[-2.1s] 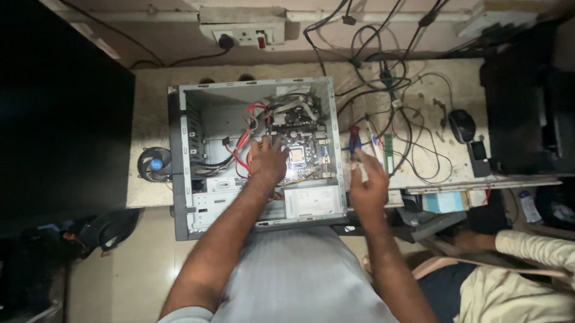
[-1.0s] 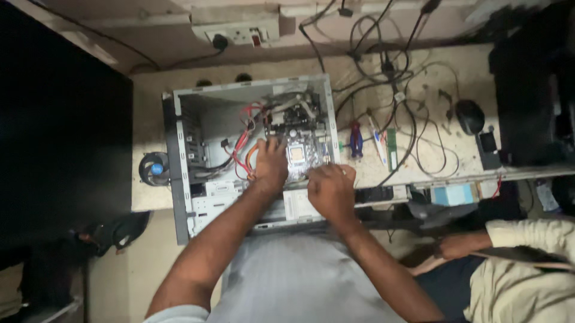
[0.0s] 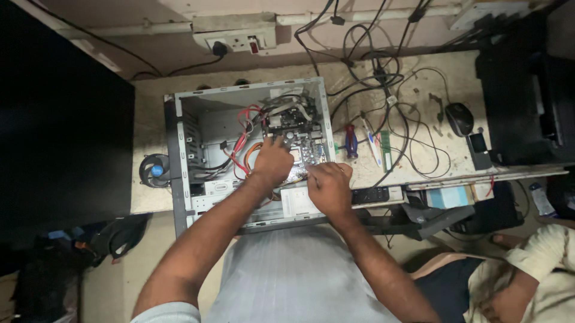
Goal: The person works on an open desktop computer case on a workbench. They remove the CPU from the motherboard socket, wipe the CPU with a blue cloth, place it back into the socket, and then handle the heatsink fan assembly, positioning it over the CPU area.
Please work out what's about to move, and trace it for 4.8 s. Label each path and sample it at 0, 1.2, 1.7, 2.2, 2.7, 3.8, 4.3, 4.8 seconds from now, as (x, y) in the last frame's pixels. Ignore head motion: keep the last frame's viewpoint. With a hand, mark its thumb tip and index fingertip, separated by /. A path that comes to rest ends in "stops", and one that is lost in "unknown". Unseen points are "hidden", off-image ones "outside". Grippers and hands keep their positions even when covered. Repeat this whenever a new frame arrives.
left hand: (285, 164)/(283, 161) (290, 169)/(297, 152) (285, 173)/(292, 161) (282, 163)/(290, 162) (289, 155)/(287, 156) (288, 153)/(289, 148) stops
right hand: (310, 175)/(307, 168) (342, 150)/(340, 146) (314, 159)/(313, 156) (344, 149)/(337, 152) (337, 131)/(334, 136) (352, 137)/(348, 138) (332, 120)/(329, 122) (342, 121)/(338, 117)

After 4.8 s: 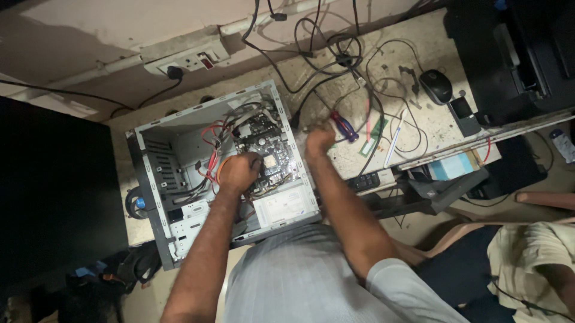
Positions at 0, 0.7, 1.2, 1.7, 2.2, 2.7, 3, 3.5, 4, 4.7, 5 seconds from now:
left hand: (262, 159)/(264, 155) (264, 162)/(263, 161) (266, 169)/(269, 161) (275, 172)/(280, 164) (256, 168)/(256, 152) (264, 169)/(265, 157) (266, 170)/(267, 160) (260, 168)/(257, 149) (272, 165)/(270, 149) (264, 163)/(275, 153) (271, 167)/(275, 153)
right hand: (313, 115)/(308, 113) (303, 124)/(303, 116) (301, 130)/(300, 120) (298, 140)/(314, 117) (283, 156)/(279, 128) (283, 151)/(283, 118) (285, 151)/(285, 121) (279, 150)/(275, 118) (291, 151)/(273, 120) (277, 149)/(269, 115) (278, 147)/(273, 113)

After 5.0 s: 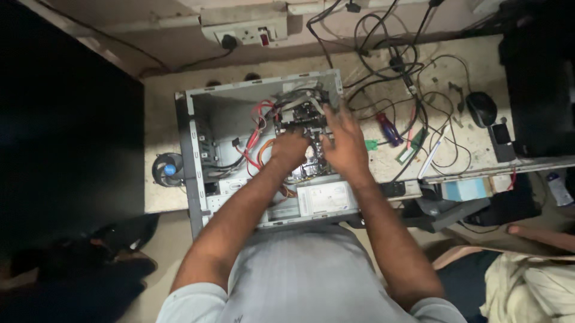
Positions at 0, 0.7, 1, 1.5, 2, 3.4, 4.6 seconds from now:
left hand: (300, 158)/(307, 144) (305, 180)/(315, 141) (307, 179)/(312, 149) (302, 177)/(309, 171) (296, 142)/(297, 131) (288, 131)/(282, 116) (290, 130)/(285, 114)
right hand: (321, 139)/(326, 104) (322, 139)/(325, 106) (321, 139)/(325, 107) (321, 140)/(323, 111) (323, 140)/(317, 129) (320, 155)/(308, 137) (320, 157)/(307, 144)

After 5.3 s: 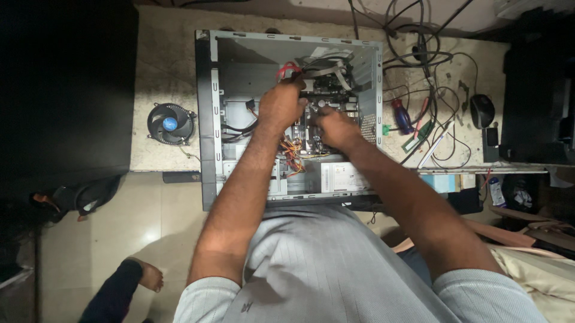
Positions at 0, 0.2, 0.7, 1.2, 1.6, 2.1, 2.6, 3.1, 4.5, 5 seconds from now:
square silver CPU chip: hidden hidden (357, 109) (352, 155) (365, 156) (371, 167) (355, 152) (351, 149) (368, 132) (361, 122)
left hand: (306, 103)/(302, 87) (306, 103)/(302, 86) (308, 106)/(304, 90) (343, 165)/(352, 118) (354, 182)/(364, 138) (343, 186)/(376, 156) (336, 171)/(364, 132) (337, 157)/(346, 132) (358, 137)/(368, 119) (354, 126)/(365, 107)
right hand: (325, 136)/(315, 125) (321, 134)/(313, 125) (343, 124)/(352, 100) (354, 159)/(380, 119) (356, 176)/(388, 127) (373, 214)/(396, 158) (341, 208)/(371, 143) (408, 144)/(405, 148) unknown

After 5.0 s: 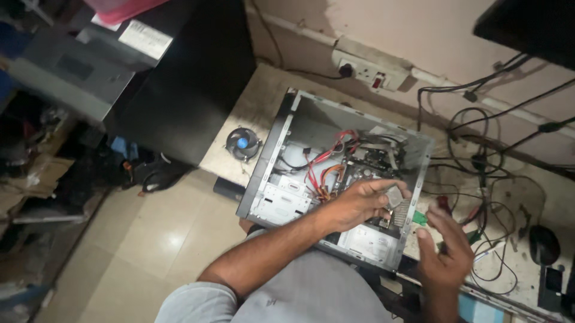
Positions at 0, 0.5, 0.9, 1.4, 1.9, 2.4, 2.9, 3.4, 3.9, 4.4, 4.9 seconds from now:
square silver CPU chip: (394, 196) (383, 203) (381, 213) (388, 223) (387, 227) (381, 221) (370, 202) (376, 192) (388, 202) (372, 205) (381, 215)
left hand: (388, 199)/(404, 187) (373, 209)/(397, 192) (369, 218)/(400, 204) (368, 234)/(405, 215) (368, 244)/(399, 215) (368, 240)/(396, 211) (363, 216)/(385, 193) (364, 204)/(391, 183) (371, 215)/(406, 197) (353, 219)/(390, 198) (359, 229)/(397, 207)
right hand: (422, 234)/(433, 218) (376, 226)/(405, 193) (372, 244)/(412, 208) (385, 251)/(433, 224) (377, 244)/(406, 218) (371, 237)/(398, 211) outside outside outside outside outside

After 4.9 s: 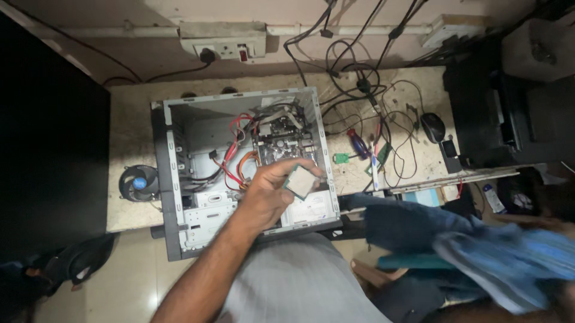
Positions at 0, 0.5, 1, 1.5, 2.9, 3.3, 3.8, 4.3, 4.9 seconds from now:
square silver CPU chip: (301, 182) (297, 193) (306, 193) (325, 194) (307, 199) (307, 200) (313, 208) (313, 208) (318, 208)
blue checked cloth: (476, 251) (409, 260) (431, 275) (359, 221) (340, 213) (339, 216) (352, 215) (347, 212) (351, 207)
left hand: (290, 204)/(310, 167) (285, 215)/(308, 177) (295, 215)/(317, 178) (319, 219)/(338, 176) (313, 223)/(314, 180) (316, 224)/(310, 183) (316, 228)/(319, 188) (317, 228)/(320, 188) (323, 237)/(325, 187)
right hand: (486, 274)/(495, 257) (428, 256)/(430, 239) (463, 267)/(450, 257) (383, 247)/(386, 242) (343, 218)/(349, 209) (339, 231)/(349, 223) (355, 220)/(362, 217) (349, 217)/(349, 208) (355, 214)/(370, 204)

